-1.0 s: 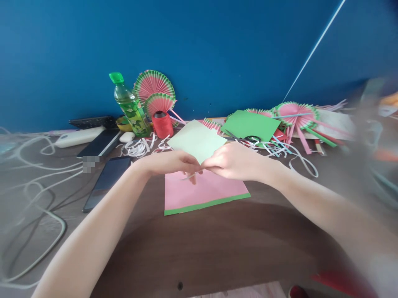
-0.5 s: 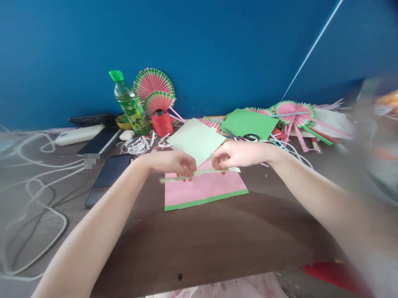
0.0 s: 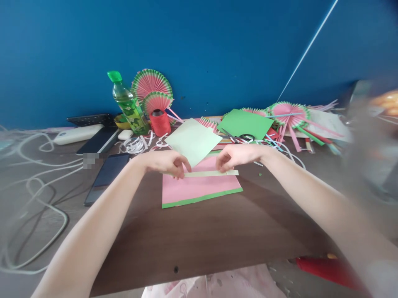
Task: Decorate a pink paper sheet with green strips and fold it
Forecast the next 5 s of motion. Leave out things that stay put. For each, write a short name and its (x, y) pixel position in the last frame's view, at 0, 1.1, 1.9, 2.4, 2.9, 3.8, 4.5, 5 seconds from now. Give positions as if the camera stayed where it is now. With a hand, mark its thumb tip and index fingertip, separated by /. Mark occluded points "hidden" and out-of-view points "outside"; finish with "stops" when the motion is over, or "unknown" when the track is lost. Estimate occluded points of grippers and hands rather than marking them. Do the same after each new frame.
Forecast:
pale green paper strip: (201, 174) (202, 192) stops
left hand: (179, 177)/(190, 174) (184, 196)/(179, 196) (179, 197)/(176, 195) (179, 197)/(177, 195) (179, 197)/(175, 195) (179, 196)/(173, 194) (175, 199)/(168, 192) (170, 199)/(162, 195)
right hand: (222, 174)/(218, 173) (226, 186)/(227, 188) (226, 190)/(233, 188) stops

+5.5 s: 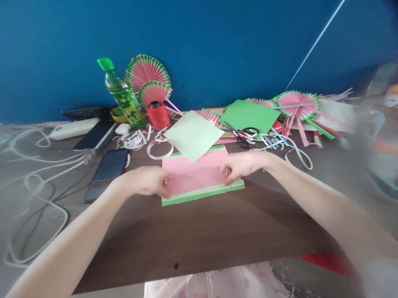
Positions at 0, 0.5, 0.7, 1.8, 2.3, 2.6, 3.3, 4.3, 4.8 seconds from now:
pink paper sheet with green edges: (201, 174) (201, 174) (201, 174) (201, 174) (201, 174) (201, 174) (202, 175) (207, 171) (207, 168)
pale green paper strip: (203, 190) (203, 190) (203, 191) (201, 188) (201, 188) (201, 188) (216, 191) (218, 186) (218, 184)
pale green paper sheet: (194, 136) (194, 136) (194, 136) (194, 136) (194, 136) (194, 136) (194, 136) (184, 126) (208, 115)
left hand: (169, 197)/(162, 193) (169, 197)/(161, 194) (169, 197)/(161, 194) (179, 214)/(185, 188) (181, 215)/(182, 187) (181, 217)/(181, 189) (194, 161)/(197, 147) (197, 156)/(200, 146) (195, 155)/(199, 145)
right hand: (226, 189)/(234, 182) (226, 185)/(239, 174) (227, 185)/(241, 173) (216, 169)/(212, 176) (218, 209)/(205, 184) (233, 206)/(220, 180) (232, 177)/(230, 166) (207, 127)/(210, 123) (229, 109)/(227, 107)

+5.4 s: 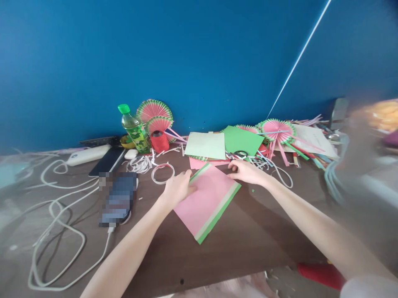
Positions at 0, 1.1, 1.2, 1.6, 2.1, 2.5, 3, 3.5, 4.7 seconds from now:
pink paper sheet with green edges: (205, 197) (212, 207) (214, 208) (220, 214) (202, 137) (201, 180) stops
pale green paper strip: (218, 209) (232, 211) (234, 211) (241, 212) hidden hidden hidden hidden hidden
left hand: (195, 187)/(191, 179) (192, 180)/(196, 174) (192, 182)/(197, 175) (195, 180)/(194, 182) (168, 152)/(171, 150) (187, 209)/(184, 213) (188, 202)/(185, 208) (189, 206)/(184, 209) (187, 206)/(184, 210)
right hand: (228, 176)/(228, 171) (228, 177)/(225, 174) (228, 177)/(226, 174) (226, 178)/(227, 176) (237, 140)/(229, 143) (223, 200)/(224, 203) (220, 195)/(226, 196) (225, 197)/(229, 198) (224, 198)/(229, 199)

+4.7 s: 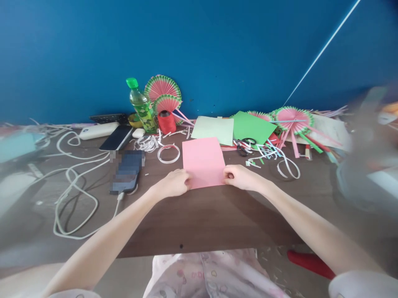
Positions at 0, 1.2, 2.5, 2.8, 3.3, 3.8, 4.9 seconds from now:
left hand: (188, 185)/(185, 188) (189, 186)/(179, 187) (194, 202)/(203, 189) (193, 203)/(205, 189) (193, 203)/(205, 188) (202, 203)/(209, 185) (188, 179)/(187, 181)
right hand: (225, 180)/(230, 182) (224, 181)/(230, 180) (214, 198)/(201, 190) (221, 199)/(209, 190) (228, 198)/(218, 188) (223, 197)/(214, 186) (222, 173)/(216, 177)

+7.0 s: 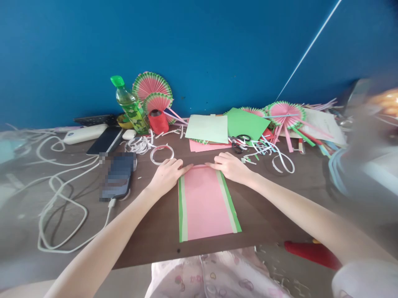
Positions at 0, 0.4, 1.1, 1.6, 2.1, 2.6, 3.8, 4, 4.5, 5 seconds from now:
pink paper sheet with green edges: (206, 199) (206, 200) (207, 200) (207, 200) (206, 201) (206, 200) (194, 154) (196, 161) stops
left hand: (176, 169)/(190, 166) (180, 169)/(191, 168) (181, 171)/(191, 168) (182, 179)/(192, 169) (181, 179)/(191, 168) (181, 170)/(183, 172) (183, 178)/(182, 182) (186, 184)/(183, 189) (187, 181)/(185, 183) (186, 182)/(183, 184)
right hand: (219, 163)/(206, 164) (217, 165)/(206, 167) (217, 166)/(207, 167) (219, 174)/(209, 168) (218, 176)/(207, 166) (215, 166)/(214, 167) (217, 170)/(219, 175) (215, 179)/(217, 183) (216, 174)/(216, 174) (216, 176)/(217, 175)

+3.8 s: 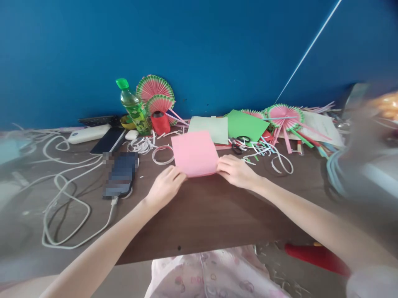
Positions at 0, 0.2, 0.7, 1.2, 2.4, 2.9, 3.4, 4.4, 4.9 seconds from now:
left hand: (184, 177)/(183, 180) (187, 183)/(184, 187) (188, 180)/(185, 182) (187, 181)/(184, 183) (185, 183)/(185, 182) (184, 182)/(183, 183) (184, 182)/(184, 182) (182, 182)/(197, 179) (180, 182)/(199, 181)
right hand: (217, 169)/(219, 174) (215, 179)/(217, 182) (216, 174)/(216, 174) (216, 175)/(217, 175) (216, 174)/(216, 175) (216, 175)/(216, 175) (216, 175)/(217, 175) stops

